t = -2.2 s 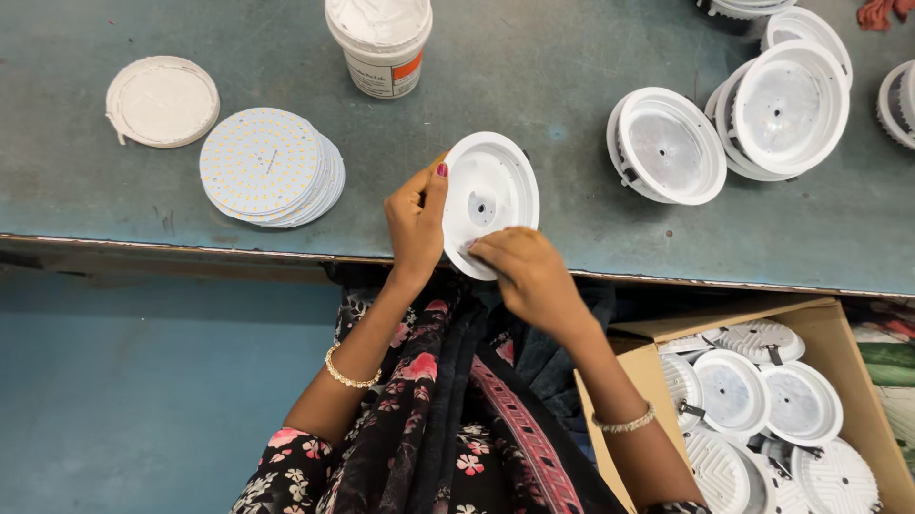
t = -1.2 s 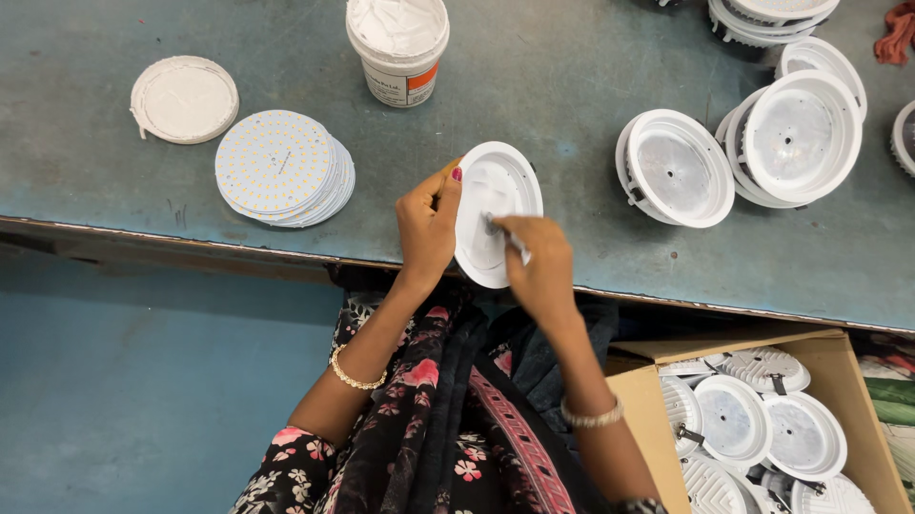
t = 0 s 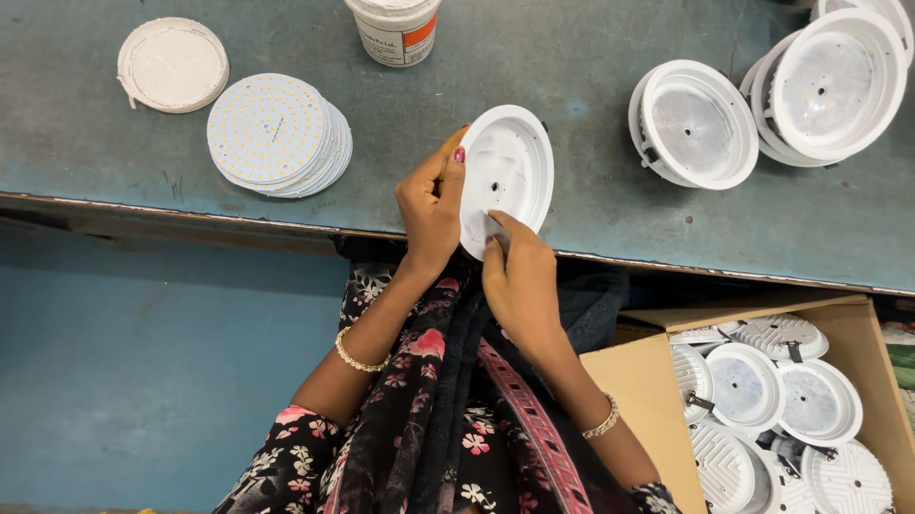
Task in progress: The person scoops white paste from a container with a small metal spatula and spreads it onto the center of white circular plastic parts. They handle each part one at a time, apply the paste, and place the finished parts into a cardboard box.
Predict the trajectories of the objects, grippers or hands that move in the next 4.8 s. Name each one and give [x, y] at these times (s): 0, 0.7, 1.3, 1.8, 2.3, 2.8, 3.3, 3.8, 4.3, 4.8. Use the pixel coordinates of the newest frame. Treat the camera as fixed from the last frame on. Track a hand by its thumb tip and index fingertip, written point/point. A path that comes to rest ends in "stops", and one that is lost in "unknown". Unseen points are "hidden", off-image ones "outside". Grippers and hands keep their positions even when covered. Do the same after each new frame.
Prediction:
small metal spatula: [497, 236] [535, 208] [565, 203] [626, 188] outside outside outside outside outside [361, 96]
white round plastic housing: [502, 183] [497, 187] [489, 168] [507, 154] stops
round LED board with metal back: [266, 128] [266, 128] [266, 128] [266, 128] [233, 144] [178, 96] [243, 117] [237, 109] [236, 90] [330, 114]
left hand: [459, 156]/[464, 127] [457, 143]/[463, 125] [432, 118]/[418, 148] [329, 92]/[229, 53] [329, 153]/[225, 78] [221, 99]/[229, 43] [219, 115]/[297, 73] [205, 107]/[288, 67] [200, 88]/[289, 44] [297, 111]/[386, 57]
right hand: [495, 242]/[494, 212] [548, 222]/[532, 200] [565, 211]/[565, 198] [633, 182]/[632, 175] outside outside outside outside outside [380, 138]/[355, 103]

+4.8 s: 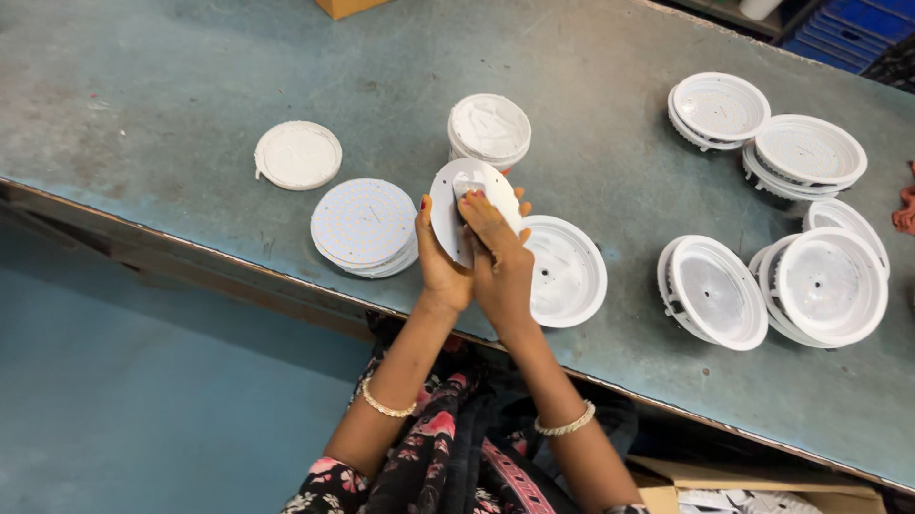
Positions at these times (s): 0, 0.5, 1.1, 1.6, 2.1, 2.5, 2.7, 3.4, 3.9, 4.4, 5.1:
small metal spatula: [470, 200] [513, 264] [579, 285] [590, 279] [568, 328] [563, 287] [566, 313] [590, 296] [579, 317] [579, 323] [606, 307]
round LED board with metal back: [473, 211] [508, 257] [550, 282] [558, 288] [560, 286] [563, 287] [561, 286] [563, 287] [558, 284] [564, 281] [552, 269]
left hand: [421, 202]/[490, 176] [460, 231]/[516, 217] [515, 268]/[540, 252] [526, 272]/[548, 253] [524, 259]/[562, 266] [523, 245]/[569, 256] [520, 243]/[567, 252] [512, 238]/[570, 251] [504, 242]/[567, 249] [531, 279]/[545, 239] [508, 279]/[547, 248]
right hand: [474, 232]/[466, 205] [539, 288]/[529, 261] [573, 284]/[575, 262] [580, 278]/[585, 257] [556, 318]/[563, 299] [568, 291]/[567, 272] [560, 309]/[555, 291] [597, 297]/[585, 278] [591, 325]/[588, 309] [573, 322]/[574, 304] [595, 306]/[600, 289]

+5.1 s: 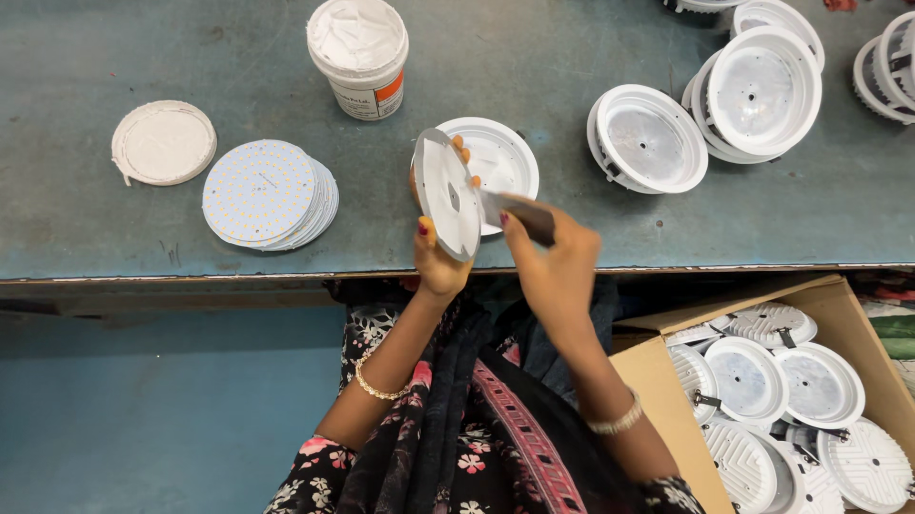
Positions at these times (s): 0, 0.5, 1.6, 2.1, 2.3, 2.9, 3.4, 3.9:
small metal spatula: [519, 216] [485, 245] [472, 229] [444, 201] [444, 267] [745, 192] stops
white round plastic housing: [485, 173] [485, 173] [485, 173] [485, 173] [485, 173] [485, 173] [471, 175] [539, 55]
round LED board with metal back: [448, 194] [447, 200] [447, 209] [455, 214] [446, 213] [472, 174] [461, 183] [526, 63]
left hand: [416, 217]/[458, 169] [429, 235]/[462, 196] [393, 223]/[453, 169] [402, 218]/[460, 184] [381, 204]/[454, 170] [496, 209]/[491, 146] [416, 178]/[401, 163] [488, 72]/[473, 55]
right hand: [506, 219]/[508, 199] [477, 250]/[473, 227] [485, 243]/[473, 223] [460, 236]/[442, 194] [467, 285]/[452, 246] [760, 202]/[755, 191] stops

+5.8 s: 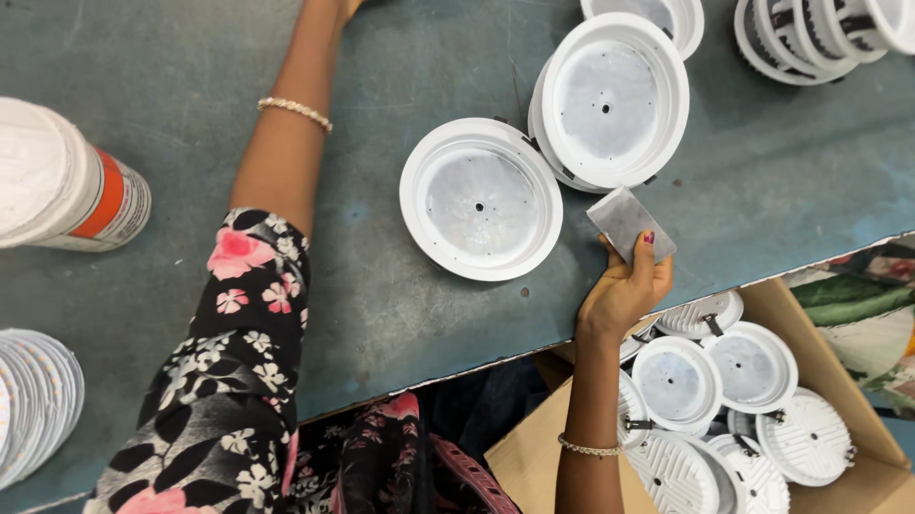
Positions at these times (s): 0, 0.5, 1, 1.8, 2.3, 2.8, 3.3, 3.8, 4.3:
small metal spatula: [631, 227] [627, 236] [625, 232] [621, 228] [499, 224] [490, 187] [454, 143] [309, 240] [142, 224]
white round plastic housing: [480, 200] [480, 200] [480, 200] [480, 200] [421, 225] [392, 200] [371, 188] [221, 332] [113, 472]
right hand: [652, 236]/[642, 225] [650, 244]/[640, 235] [650, 242]/[636, 231] [641, 238]/[627, 217] [512, 227]/[512, 209] [491, 188]/[495, 174] [461, 140]/[461, 126] [332, 239]/[354, 256] [145, 238]/[164, 222]

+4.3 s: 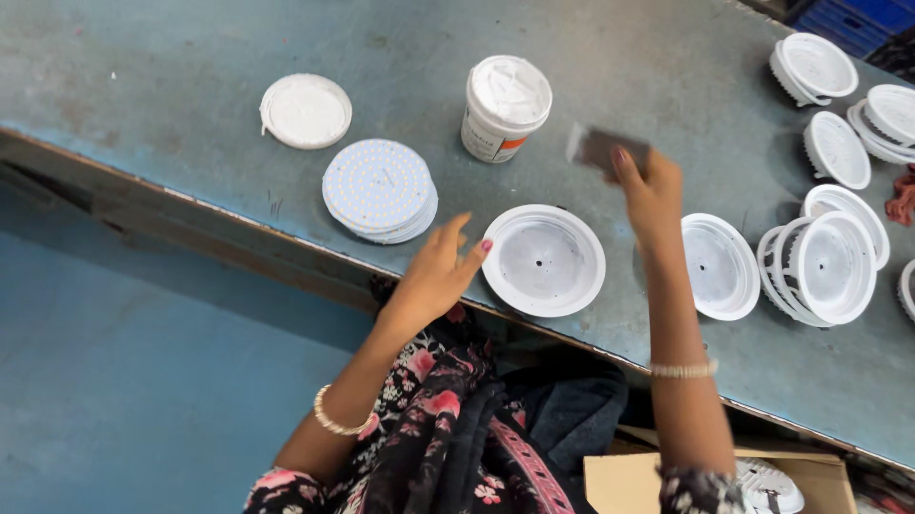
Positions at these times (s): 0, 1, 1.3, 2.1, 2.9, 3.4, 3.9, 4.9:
small metal spatula: [608, 150] [502, 88] [525, 80] [526, 78] [577, 192] [533, 254] [567, 267] [558, 272]
white round plastic housing: [542, 260] [535, 259] [537, 259] [536, 259] [526, 247] [524, 248] [525, 246] [557, 257]
left hand: [491, 243]/[478, 216] [498, 228]/[480, 232] [500, 227]/[480, 232] [500, 225]/[480, 232] [493, 203]/[480, 224] [490, 202]/[477, 226] [496, 199]/[486, 220] [546, 220]/[526, 237]
right hand: [614, 156]/[608, 156] [512, 89]/[502, 77] [533, 82]/[526, 67] [533, 80]/[525, 63] [585, 202]/[578, 178] [538, 281]/[529, 256] [569, 270]/[566, 259] [552, 271]/[545, 247]

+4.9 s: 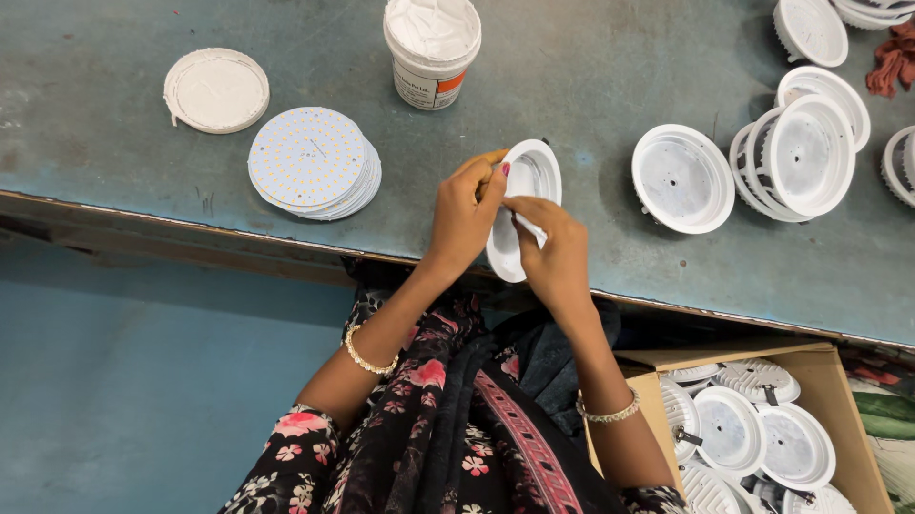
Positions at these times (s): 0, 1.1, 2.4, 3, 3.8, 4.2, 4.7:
small metal spatula: [526, 224] [537, 250] [530, 213] [545, 181] [514, 197] [521, 252] [518, 261]
left hand: [504, 170]/[488, 192] [507, 167]/[493, 194] [496, 178]/[484, 203] [495, 185]/[483, 210] [490, 170]/[477, 197] [489, 165]/[480, 188] [490, 165]/[488, 178]
right hand: [521, 224]/[508, 200] [533, 252]/[529, 238] [533, 219]/[534, 200] [534, 187]/[543, 192] [517, 215]/[508, 187] [533, 267]/[514, 243] [530, 271]/[514, 249]

